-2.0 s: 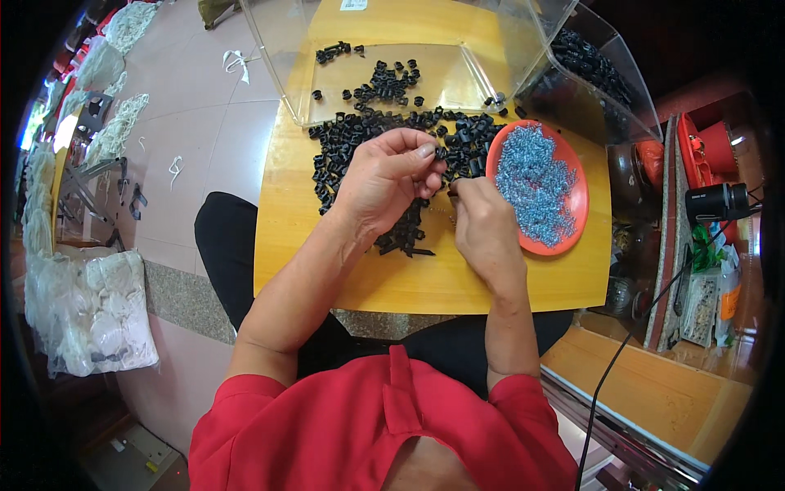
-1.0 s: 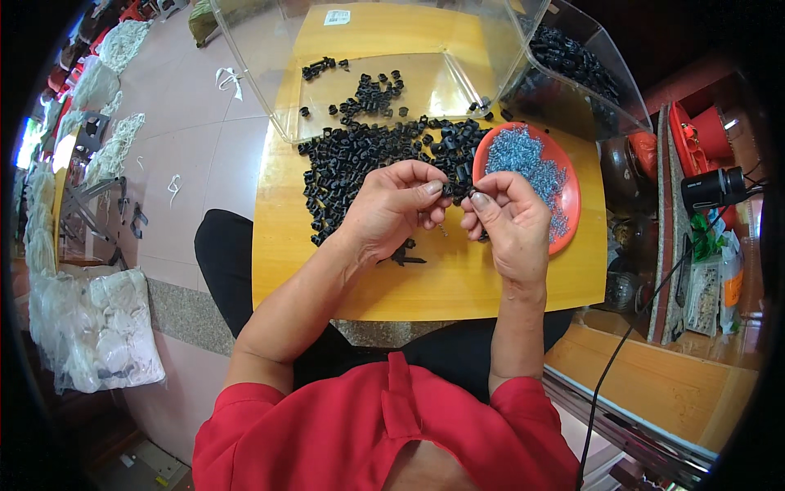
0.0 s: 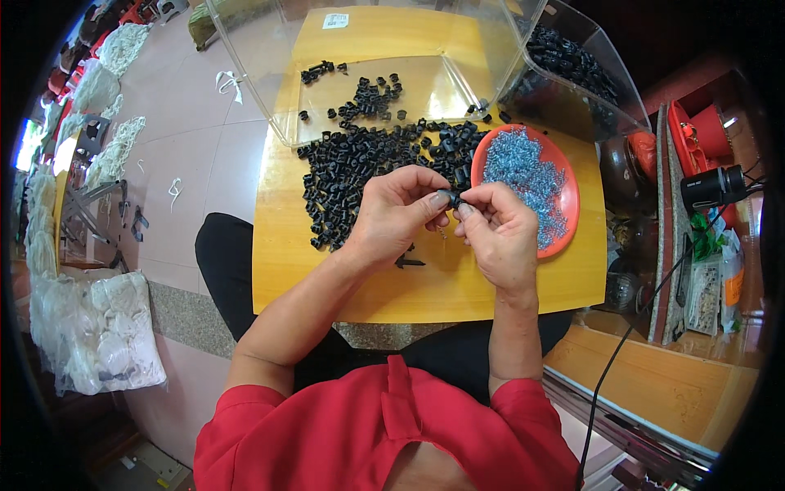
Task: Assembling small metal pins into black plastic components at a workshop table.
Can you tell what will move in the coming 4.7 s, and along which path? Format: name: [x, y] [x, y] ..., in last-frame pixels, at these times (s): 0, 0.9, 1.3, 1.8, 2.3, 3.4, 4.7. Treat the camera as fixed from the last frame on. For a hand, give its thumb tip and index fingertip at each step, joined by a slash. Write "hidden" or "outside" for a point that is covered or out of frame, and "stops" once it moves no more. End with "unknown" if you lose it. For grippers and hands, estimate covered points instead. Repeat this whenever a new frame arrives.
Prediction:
black plastic housing: [450, 198] [450, 198] [451, 205] [454, 216] [455, 207] [458, 218] hidden
black plastic plunger: [456, 200] [457, 201] [457, 206] [459, 217] [463, 208] [462, 221] hidden
left hand: [445, 197]/[447, 189] [441, 194]/[444, 187] [447, 202]/[449, 196] [449, 215]/[453, 207] [449, 205]/[451, 198] [450, 217]/[453, 211] [499, 71]/[496, 75]
right hand: [463, 207]/[461, 200] [467, 206]/[465, 197] [465, 211]/[466, 206] [465, 218]/[466, 218] [474, 211]/[472, 206] [464, 222]/[465, 214] [517, 203]/[514, 209]

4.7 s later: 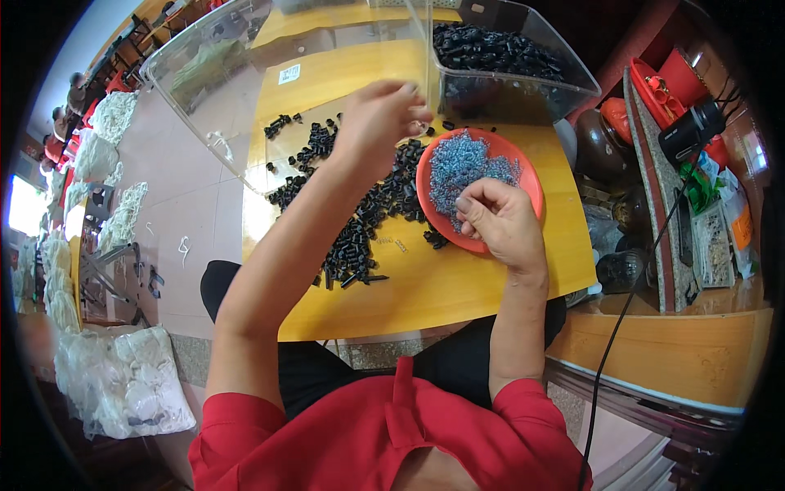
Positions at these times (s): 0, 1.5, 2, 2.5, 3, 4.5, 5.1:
left hand: [412, 85]/[418, 89] [383, 179]/[391, 163] [390, 225]/[389, 200] [393, 223]/[389, 200] [381, 211]/[378, 190] [385, 216]/[391, 209] [387, 219]/[395, 213]
right hand: [458, 202]/[459, 207] [415, 226]/[409, 215] [407, 211]/[409, 202] [406, 215]/[408, 209] [399, 219]/[397, 205] [407, 213]/[400, 198] [414, 217]/[410, 208]

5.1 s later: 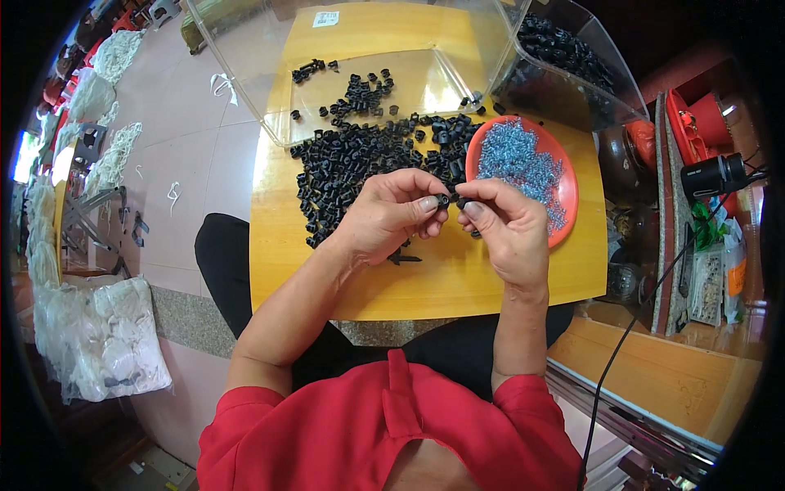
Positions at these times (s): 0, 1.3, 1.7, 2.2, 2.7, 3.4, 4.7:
black plastic housing: [442, 201] [448, 221] [407, 164] [480, 123] hidden hidden hidden
black plastic plunger: [457, 199] [451, 222] [414, 164] [487, 122] hidden hidden hidden
left hand: [435, 200]/[443, 194] [442, 216]/[447, 210] [400, 164]/[406, 156] [467, 113]/[476, 113] [518, 57]/[513, 64] [423, 140]/[434, 123] [435, 204]/[442, 182]
right hand: [468, 204]/[465, 194] [450, 220]/[456, 211] [430, 217]/[435, 211] [421, 227]/[415, 215] [429, 224]/[424, 216] [424, 222]/[422, 213] [458, 191]/[458, 185]

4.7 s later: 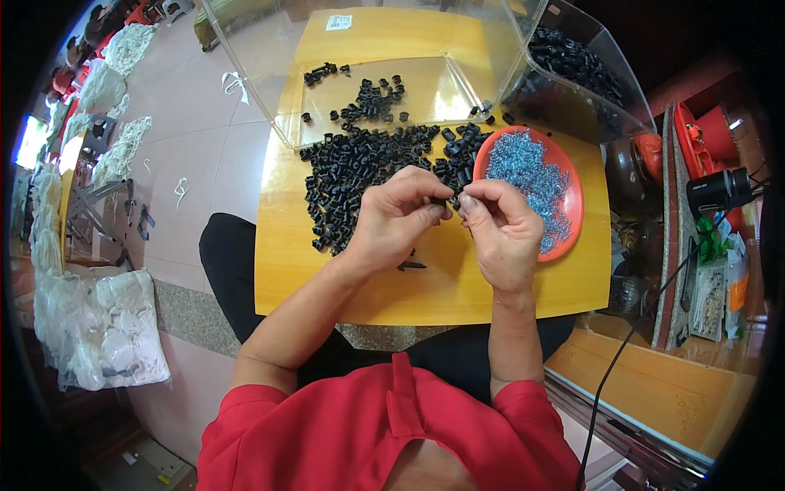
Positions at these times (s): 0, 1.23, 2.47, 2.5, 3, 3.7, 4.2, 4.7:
black plastic housing: [440, 204] [389, 154] [448, 209] [448, 209] [450, 217] [447, 229] [452, 232] [456, 210]
black plastic plunger: hidden hidden [462, 208] [460, 208] [459, 218] [451, 229] [459, 234] [462, 210]
left hand: [442, 211]/[450, 191] [393, 158]/[391, 141] [441, 210]/[446, 202] [442, 211]/[447, 203] [447, 219]/[452, 211] [440, 230]/[449, 220] [446, 235]/[452, 231] [446, 213]/[451, 209]
right hand: [465, 199]/[465, 193] [454, 209]/[448, 205] [473, 215]/[473, 201] [472, 216]/[472, 203] [466, 221]/[468, 215] [458, 230]/[462, 229] [460, 238]/[467, 228] [465, 219]/[472, 221]

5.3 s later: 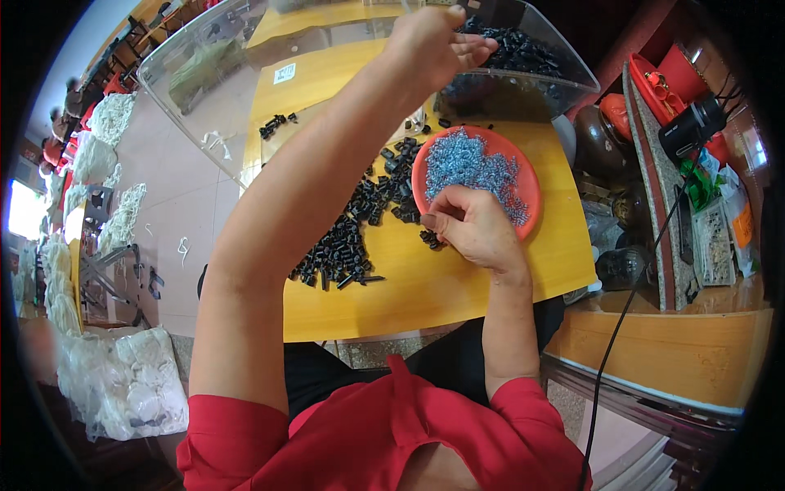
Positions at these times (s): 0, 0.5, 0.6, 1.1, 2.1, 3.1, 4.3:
left hand: [463, 18]/[472, 29] [404, 125]/[415, 115] [404, 136]/[424, 126] [383, 158]/[392, 156] [347, 193]/[353, 183] [352, 193]/[357, 183] [345, 187]/[352, 181]
right hand: [426, 217]/[436, 218] [468, 202]/[474, 188] [464, 205]/[465, 186] [457, 210]/[446, 192] [471, 204]/[462, 178] [467, 199]/[452, 172] [405, 225]/[395, 214]

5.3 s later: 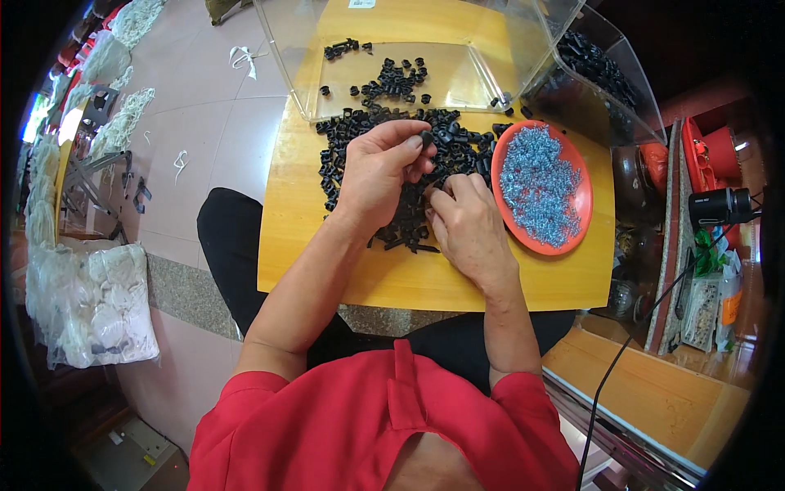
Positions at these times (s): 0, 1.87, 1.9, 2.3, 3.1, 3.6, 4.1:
black plastic housing: [426, 139] [463, 185] [464, 186] [460, 176] [414, 124] [433, 141] [466, 186]
left hand: [420, 139]/[429, 126] [460, 181]/[461, 172] [460, 181]/[461, 172] [452, 170]/[460, 159] [405, 122]/[414, 115] [423, 139]/[433, 132] [459, 184]/[465, 177]
right hand: [441, 210]/[439, 200] [478, 201]/[478, 193] [478, 201]/[478, 193] [481, 193]/[485, 186] [446, 189]/[447, 181] [477, 187]/[468, 173] [485, 194]/[486, 183]

